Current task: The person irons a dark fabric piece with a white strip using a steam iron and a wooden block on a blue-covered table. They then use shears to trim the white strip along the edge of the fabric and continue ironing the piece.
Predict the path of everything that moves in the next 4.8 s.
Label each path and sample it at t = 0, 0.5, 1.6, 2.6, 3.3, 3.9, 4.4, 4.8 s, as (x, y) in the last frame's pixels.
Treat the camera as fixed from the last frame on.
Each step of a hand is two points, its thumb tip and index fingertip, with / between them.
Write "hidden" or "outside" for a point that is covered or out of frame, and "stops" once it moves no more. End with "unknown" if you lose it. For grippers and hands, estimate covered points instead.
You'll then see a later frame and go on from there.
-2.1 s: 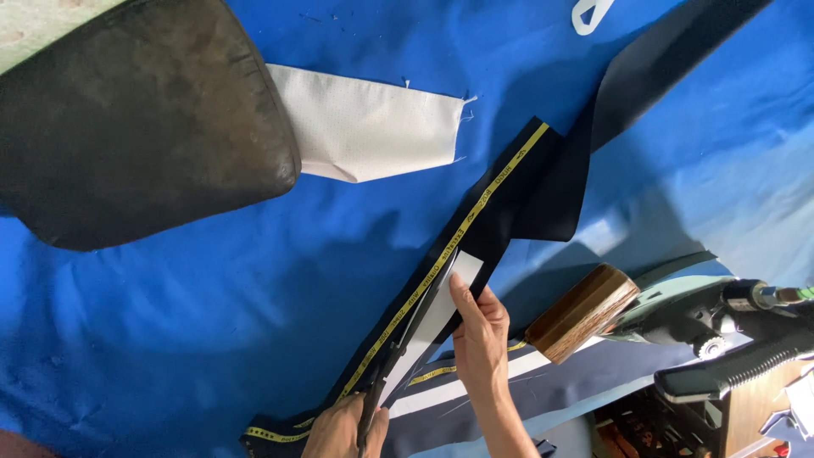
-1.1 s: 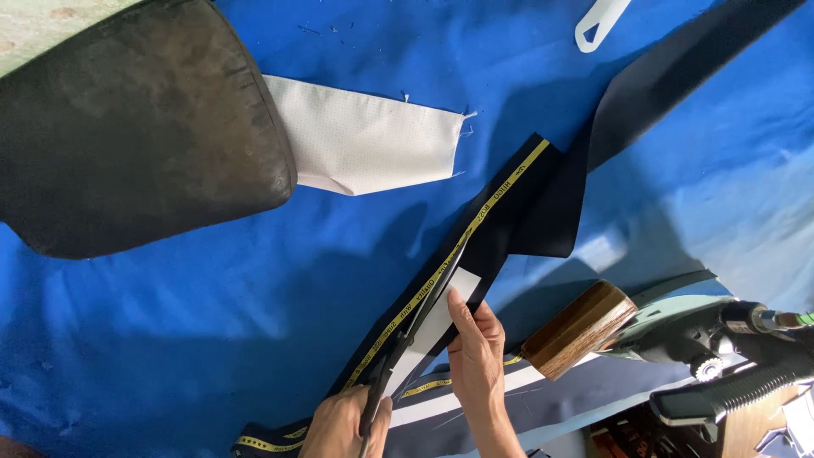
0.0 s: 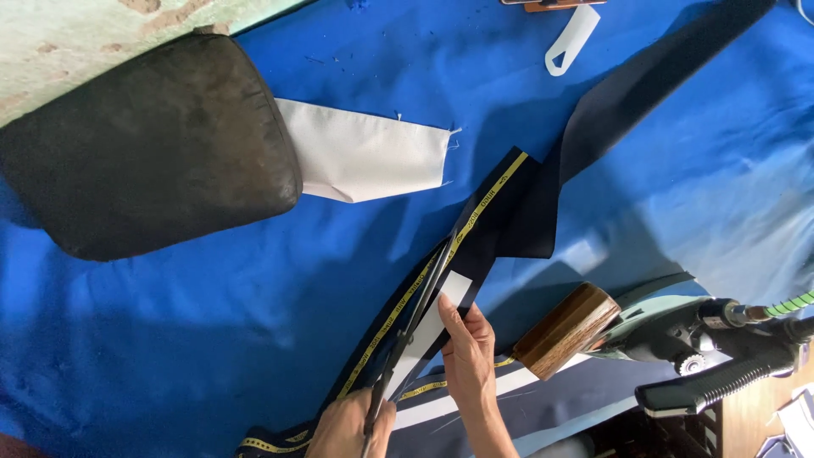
large metal shears: (403, 337) (410, 330) (298, 410) (330, 371) (335, 370) (211, 335) (186, 383) (181, 414)
narrow dark fabric band with white strip: (429, 328) (430, 328) (442, 435) (436, 453) (440, 453) outside outside (416, 400)
left hand: (393, 397)/(391, 415) (400, 387)/(395, 412) outside/(248, 442) (305, 409)/(272, 421) (306, 405)/(266, 418) (214, 411)/(180, 439) outside outside
right hand: (444, 302)/(436, 289) (444, 305)/(451, 316) (442, 411)/(433, 412) (450, 421)/(435, 409) (453, 422)/(439, 415) outside/(466, 428) outside outside

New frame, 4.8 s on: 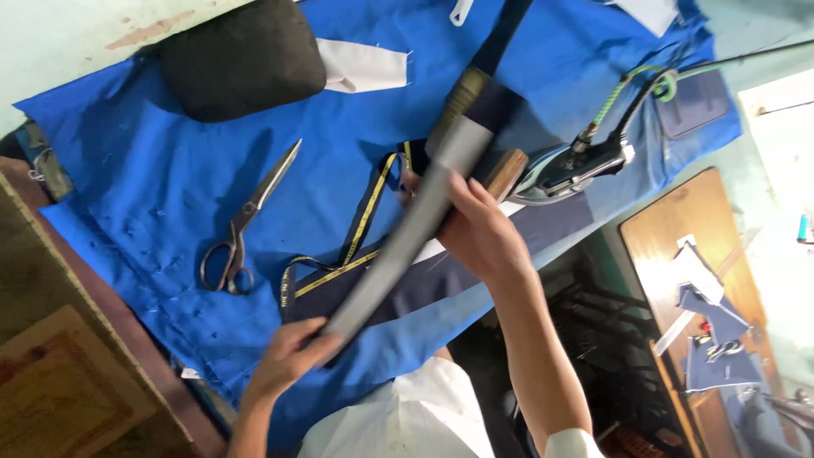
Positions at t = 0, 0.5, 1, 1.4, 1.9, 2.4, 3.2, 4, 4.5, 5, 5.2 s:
narrow dark fabric band with white strip: (410, 235) (252, 243) stops
wooden block: (504, 174) (504, 174) (511, 171) (484, 179) (548, 187) (565, 132) (537, 105) stops
steam iron: (572, 169) (572, 169) (577, 166) (561, 170) (660, 127) (694, 130) (674, 116) stops
small white template with hole: (462, 10) (462, 10) (462, 10) (462, 10) (462, 10) (462, 10) (464, 10) (598, 180) (581, 160) (571, 166) (571, 164)
left hand: (332, 338)/(335, 332) (375, 283)/(365, 266) (509, 197)/(505, 163) (492, 190)/(491, 153) (563, 193)/(566, 159) (580, 137)/(593, 102) (461, 24)/(459, 21) (597, 176)/(582, 171) (583, 170)/(585, 171) (571, 179)/(571, 174) (582, 182)/(585, 167)
right hand: (449, 177)/(415, 177) (539, 228)/(538, 213) (577, 190)/(573, 169) (572, 189)/(575, 174) (659, 110)/(669, 117) (696, 95)/(703, 118) (712, 67)/(729, 58) (599, 184)/(593, 181) (608, 168)/(601, 163) (585, 182)/(582, 165) (583, 183)/(580, 166)

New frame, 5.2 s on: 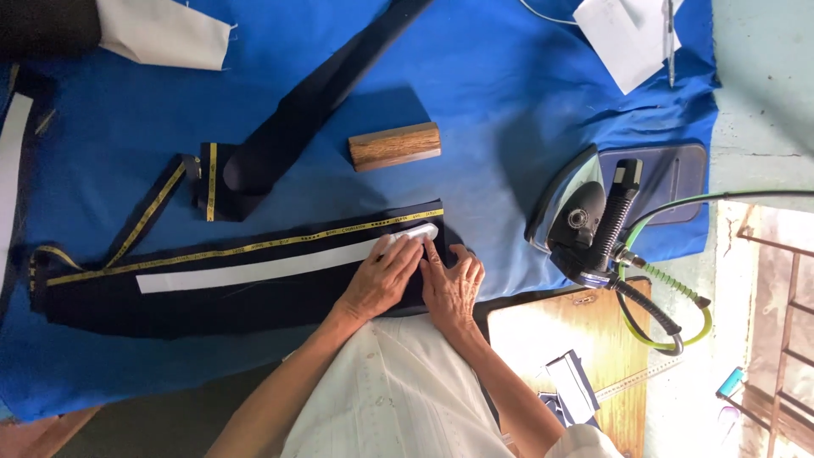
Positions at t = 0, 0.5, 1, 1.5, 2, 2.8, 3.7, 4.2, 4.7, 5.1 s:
steam iron: (582, 219) (582, 219) (582, 219) (550, 240) (505, 265) (482, 257) stops
left hand: (413, 265)/(423, 248) (415, 264)/(424, 239) (413, 263)/(426, 238) (410, 263)/(424, 238) (412, 265)/(425, 239) (412, 265)/(426, 239) (389, 255)/(402, 238) (383, 253)/(401, 239) (388, 244)/(401, 242) (391, 248)/(403, 242)
right hand: (423, 262)/(427, 241) (546, 248)/(558, 227) (609, 183)/(604, 205) (528, 235)/(545, 249) (474, 279)/(496, 271) (454, 276)/(473, 274) (463, 277)/(474, 273) (463, 273)/(474, 269) stops

